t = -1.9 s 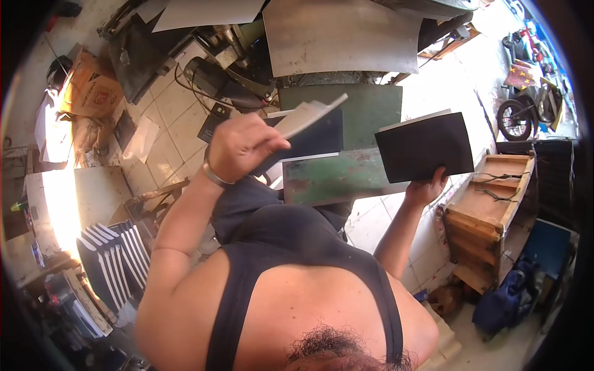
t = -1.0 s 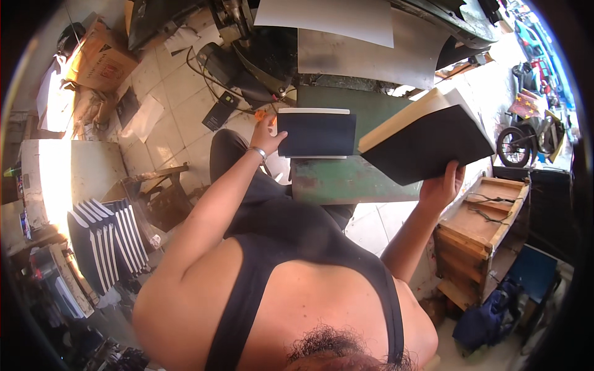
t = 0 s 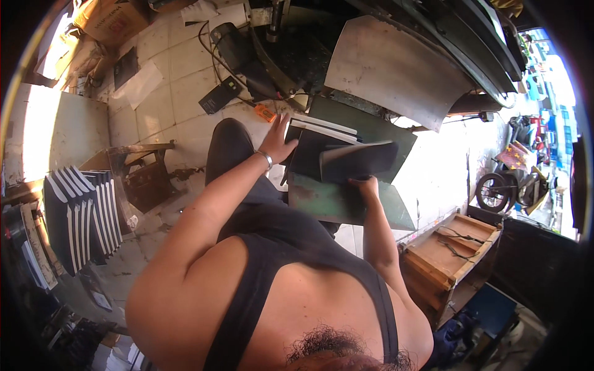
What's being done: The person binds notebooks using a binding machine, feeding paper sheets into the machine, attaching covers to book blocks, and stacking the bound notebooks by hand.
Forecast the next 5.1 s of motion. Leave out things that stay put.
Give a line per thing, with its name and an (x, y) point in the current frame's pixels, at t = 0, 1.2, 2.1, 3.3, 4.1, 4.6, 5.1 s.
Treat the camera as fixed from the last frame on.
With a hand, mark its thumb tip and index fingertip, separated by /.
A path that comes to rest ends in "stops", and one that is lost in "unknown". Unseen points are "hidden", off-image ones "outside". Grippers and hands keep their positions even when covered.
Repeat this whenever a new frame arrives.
black-covered notebook: (357, 160) (394, 160) (348, 151) (327, 153) (325, 158) stops
black-covered notebook: hidden hidden hidden (363, 39) (400, 72) (364, 103) (371, 115)
left hand: (295, 141)/(285, 114) (289, 151)/(292, 144) (310, 130)/(285, 88) (311, 145)/(291, 107) (326, 153)/(326, 125) (338, 112)/(326, 105) (337, 91)/(337, 79)
right hand: (350, 182)/(357, 176) (413, 166)/(422, 155) (414, 155)/(392, 139) (360, 151)/(379, 143) (395, 101)/(385, 93) (377, 123)/(374, 118) (412, 109)/(405, 107)

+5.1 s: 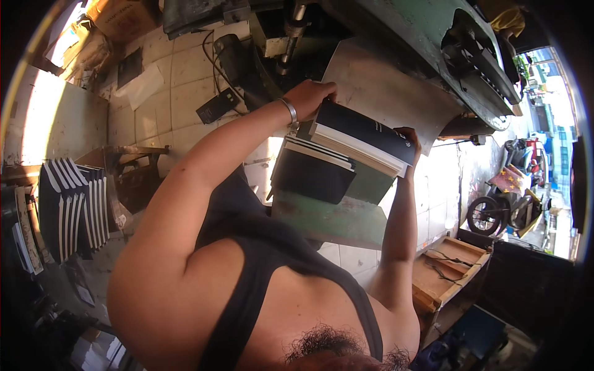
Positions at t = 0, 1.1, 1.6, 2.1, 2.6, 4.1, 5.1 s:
black-covered notebook: (362, 137) (361, 134) (359, 151) (354, 171) (305, 176) (241, 229) hidden
black-covered notebook: hidden hidden hidden (298, 60) (298, 60) (358, 159) (300, 183)
left hand: (330, 111)/(331, 99) (327, 106)/(334, 102) (328, 111)/(332, 104) (271, 183)/(281, 168) (286, 154)/(275, 148) (131, 354)/(221, 366) (272, 176)/(269, 174)
right hand: (404, 133)/(398, 131) (395, 138)/(398, 127) (402, 147)/(404, 140) (377, 183)/(386, 167) (344, 176)/(368, 163) (380, 161)/(376, 154) (304, 166)/(307, 147)

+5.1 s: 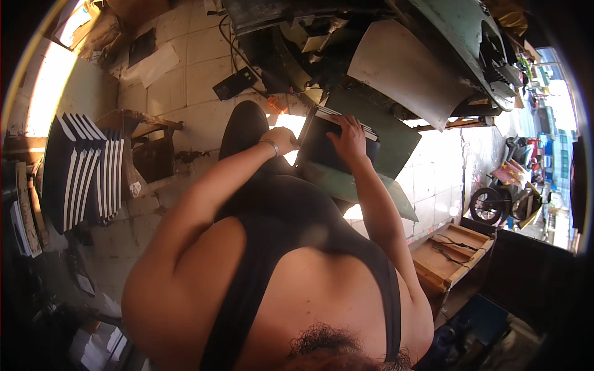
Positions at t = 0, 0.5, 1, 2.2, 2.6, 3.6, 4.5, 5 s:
black and white cover sheet: hidden hidden hidden hidden hidden hidden outside (232, 53)
left hand: (297, 147)/(293, 146) (304, 152)/(297, 142) (308, 151)/(300, 122) (291, 118)/(282, 109) outside outside (217, 0)/outside (167, 48)/(172, 47)
right hand: (330, 136)/(334, 117) (335, 134)/(338, 118) (339, 132)/(343, 121) (441, 108)/(462, 113) unknown

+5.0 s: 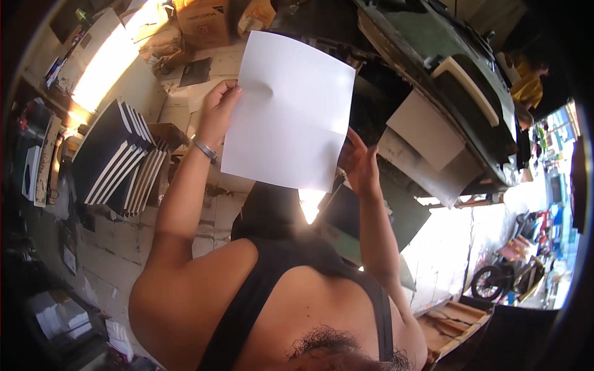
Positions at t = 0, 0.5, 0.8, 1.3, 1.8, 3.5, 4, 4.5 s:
black and white cover sheet: (289, 111) (328, 105) (355, 71) (350, 30) (342, 24) hidden hidden hidden
black-covered notebook: (466, 90) (466, 90) (466, 90) (466, 90) (466, 90) (466, 90) (466, 90) (435, 132)
left hand: (239, 89)/(243, 90) (241, 109)/(255, 103) (285, 184)/(283, 174) (297, 175)/(298, 159) (373, 69)/(367, 50) (265, 219)/(266, 193) (272, 219)/(273, 192) (276, 213)/(278, 187)
right hand: (375, 143)/(349, 125) (355, 129)/(359, 117) (369, 100)/(370, 92) (359, 98)/(371, 88) (370, 152)/(374, 137) (380, 134)/(395, 126) (395, 131)/(409, 129) (438, 124)/(435, 116)

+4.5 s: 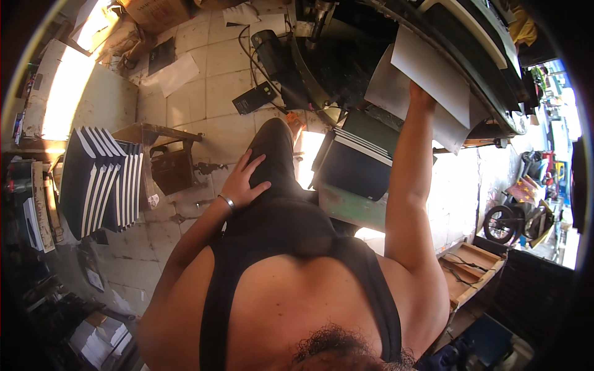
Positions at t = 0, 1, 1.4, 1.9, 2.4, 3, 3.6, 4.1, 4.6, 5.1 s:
black-covered notebook: (432, 74) (425, 94) (379, 128) (359, 138) (363, 135) (390, 169) (437, 159) (380, 151) (227, 243) (138, 195)
black-covered notebook: hidden hidden hidden hidden hidden hidden hidden outside (426, 73) (441, 73)
left hand: (268, 185)/(264, 156) (272, 174)/(266, 148) (356, 168)/(365, 137) (348, 170)/(355, 147) (319, 137)/(320, 108) (349, 136)/(359, 125) (335, 90)/(334, 64) (341, 119)/(350, 105) (286, 120)/(283, 96) (285, 122)/(300, 103)
right hand: (433, 62)/(429, 54) (422, 126)/(421, 117) (380, 144)/(376, 131) (370, 149)/(364, 136) (395, 162)/(400, 145) (381, 185)/(393, 169) (417, 178)/(427, 174) (364, 173)/(375, 159) (447, 88)/(443, 74) (457, 83)/(453, 71)

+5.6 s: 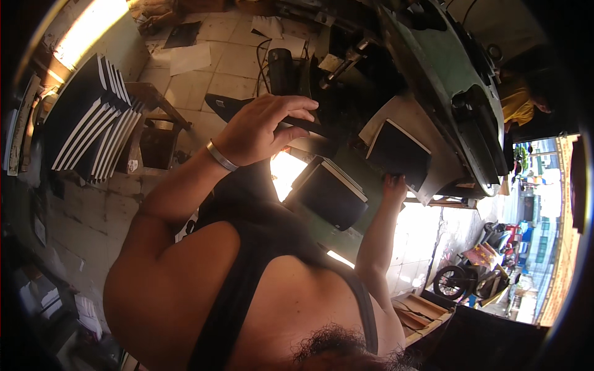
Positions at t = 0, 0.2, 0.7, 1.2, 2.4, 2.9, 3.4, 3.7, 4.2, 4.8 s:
black-covered notebook: (265, 116) (275, 120) (283, 129) (299, 119) (335, 197) hidden hidden hidden hidden (354, 207)
black-covered notebook: (399, 154) (396, 163) (416, 174) (372, 187) hidden hidden hidden hidden hidden hidden
black-covered notebook: hidden hidden hidden hidden (437, 59) (437, 59) (437, 59) (437, 59) (421, 143) (393, 146)
left hand: (303, 132)/(316, 111) (304, 133)/(317, 122) (280, 118)/(305, 116) (270, 99)/(300, 89) outside outside outside outside (217, 367)/outside (362, 187)/(367, 97)
right hand: (401, 175)/(400, 172) (400, 183)/(398, 179) (427, 209)/(431, 202) (378, 191)/(381, 168) (349, 219)/(364, 213) (382, 189)/(398, 189) (451, 123)/(447, 106) (463, 125)/(460, 108) (430, 163)/(426, 158) (383, 169)/(395, 163)

